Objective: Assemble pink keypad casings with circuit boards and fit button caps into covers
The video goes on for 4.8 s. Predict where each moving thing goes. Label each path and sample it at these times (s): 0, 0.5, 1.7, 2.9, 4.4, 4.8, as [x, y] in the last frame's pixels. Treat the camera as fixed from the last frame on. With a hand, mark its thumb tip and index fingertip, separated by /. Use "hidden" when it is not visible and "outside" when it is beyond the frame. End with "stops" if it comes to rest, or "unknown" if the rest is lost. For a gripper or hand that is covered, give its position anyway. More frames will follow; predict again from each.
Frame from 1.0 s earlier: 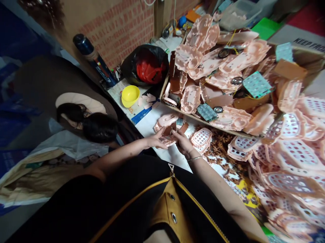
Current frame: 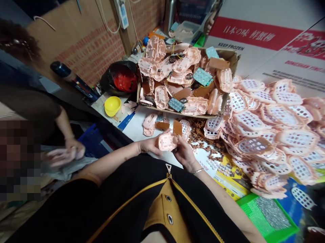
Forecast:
pink plastic keypad casing: [167, 142] [157, 137] [136, 118] [123, 126] [175, 180] [207, 202]
brown and green circuit board: [177, 128] [169, 156] [159, 131] [152, 121] hidden [222, 214]
small round black speaker: hidden hidden hidden hidden [186, 163] [210, 169]
left hand: [163, 153]/[174, 131] [145, 126]/[167, 133] [129, 120]/[144, 104] [119, 142]/[136, 108] [173, 187]/[186, 156] [204, 207]/[215, 169]
right hand: [175, 137]/[173, 135] [167, 144]/[168, 148] [158, 128]/[154, 125] [153, 130]/[148, 125] [190, 164]/[186, 170] [217, 175]/[217, 171]

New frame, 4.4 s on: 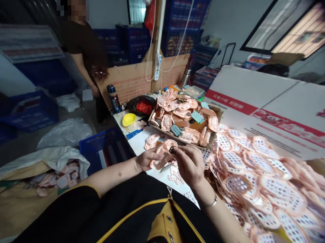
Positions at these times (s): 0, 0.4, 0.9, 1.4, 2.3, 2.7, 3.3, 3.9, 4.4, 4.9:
pink plastic keypad casing: [164, 154] [177, 170] [169, 172] [158, 154] [155, 166] [155, 167] [154, 168] [153, 167] [154, 170] [153, 172]
brown and green circuit board: hidden [188, 189] [177, 175] [169, 166] [172, 153] [172, 152] [167, 156] [170, 159] [171, 158] [169, 158]
small round black speaker: [173, 149] [187, 159] [177, 162] [158, 143] [160, 156] [160, 157] [158, 158] [158, 159] [160, 162] [158, 163]
left hand: [161, 157]/[174, 149] [177, 179]/[190, 162] [175, 173]/[181, 165] [163, 149]/[163, 144] [160, 157]/[162, 157] [165, 162]/[165, 160] [163, 164]/[161, 163] [162, 165]/[162, 164] [163, 163]/[162, 166] [160, 168]/[160, 168]
right hand: [175, 153]/[171, 147] [190, 164]/[190, 158] [175, 164]/[177, 159] [165, 171]/[162, 155] [175, 153]/[177, 162] [174, 148]/[175, 156] [171, 151]/[172, 152] [172, 157]/[172, 159] [171, 154]/[174, 160] [168, 154]/[171, 159]

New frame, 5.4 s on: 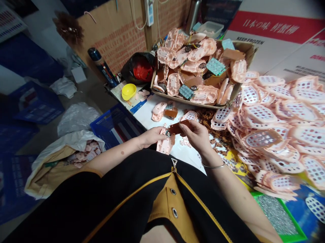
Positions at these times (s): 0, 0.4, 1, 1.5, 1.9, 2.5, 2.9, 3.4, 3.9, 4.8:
pink plastic keypad casing: [166, 142] [166, 141] [165, 140] [165, 140] [168, 140] [170, 133] [170, 133] [170, 133] [171, 138] [173, 133]
brown and green circuit board: [179, 128] [179, 127] [177, 129] [178, 128] [177, 120] [169, 114] [170, 115] [171, 114] [175, 123] hidden
small round black speaker: [168, 133] [167, 132] [166, 130] [167, 129] [169, 130] [169, 123] [169, 123] [171, 124] [173, 130] [175, 124]
left hand: [172, 140]/[172, 137] [170, 138]/[171, 134] [167, 135]/[168, 132] [168, 135]/[169, 132] [170, 136]/[171, 132] [174, 127]/[172, 123] [172, 129]/[171, 125] [175, 128]/[173, 126] [176, 134]/[175, 132] [177, 130]/[176, 128]
right hand: [179, 125]/[180, 128] [178, 126]/[177, 128] [178, 133]/[174, 128] [180, 128]/[181, 121] [177, 121]/[184, 112] [171, 129]/[170, 126] [170, 129]/[169, 131] [171, 129]/[171, 132] [174, 128]/[173, 130] [187, 140]/[186, 143]

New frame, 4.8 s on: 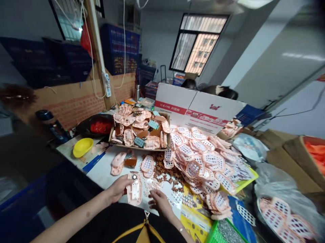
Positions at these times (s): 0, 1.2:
pink plastic keypad casing: [134, 188] [147, 181]
small round black speaker: [135, 177] [148, 172]
left hand: [136, 184]/[136, 181] [150, 178]/[148, 174]
right hand: [148, 192]/[150, 196] [163, 228]/[162, 233]

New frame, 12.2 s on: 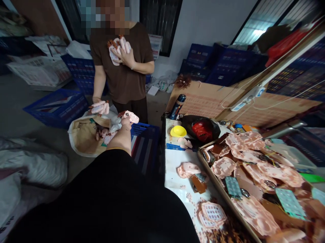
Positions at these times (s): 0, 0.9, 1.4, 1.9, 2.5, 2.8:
pink plastic keypad casing: hidden [140, 121] [163, 141] [202, 222] [205, 214] [206, 213]
brown and green circuit board: hidden hidden hidden [226, 231] [209, 220] [210, 218]
small round black speaker: hidden [136, 117] [163, 135] [217, 228] [215, 207] [216, 207]

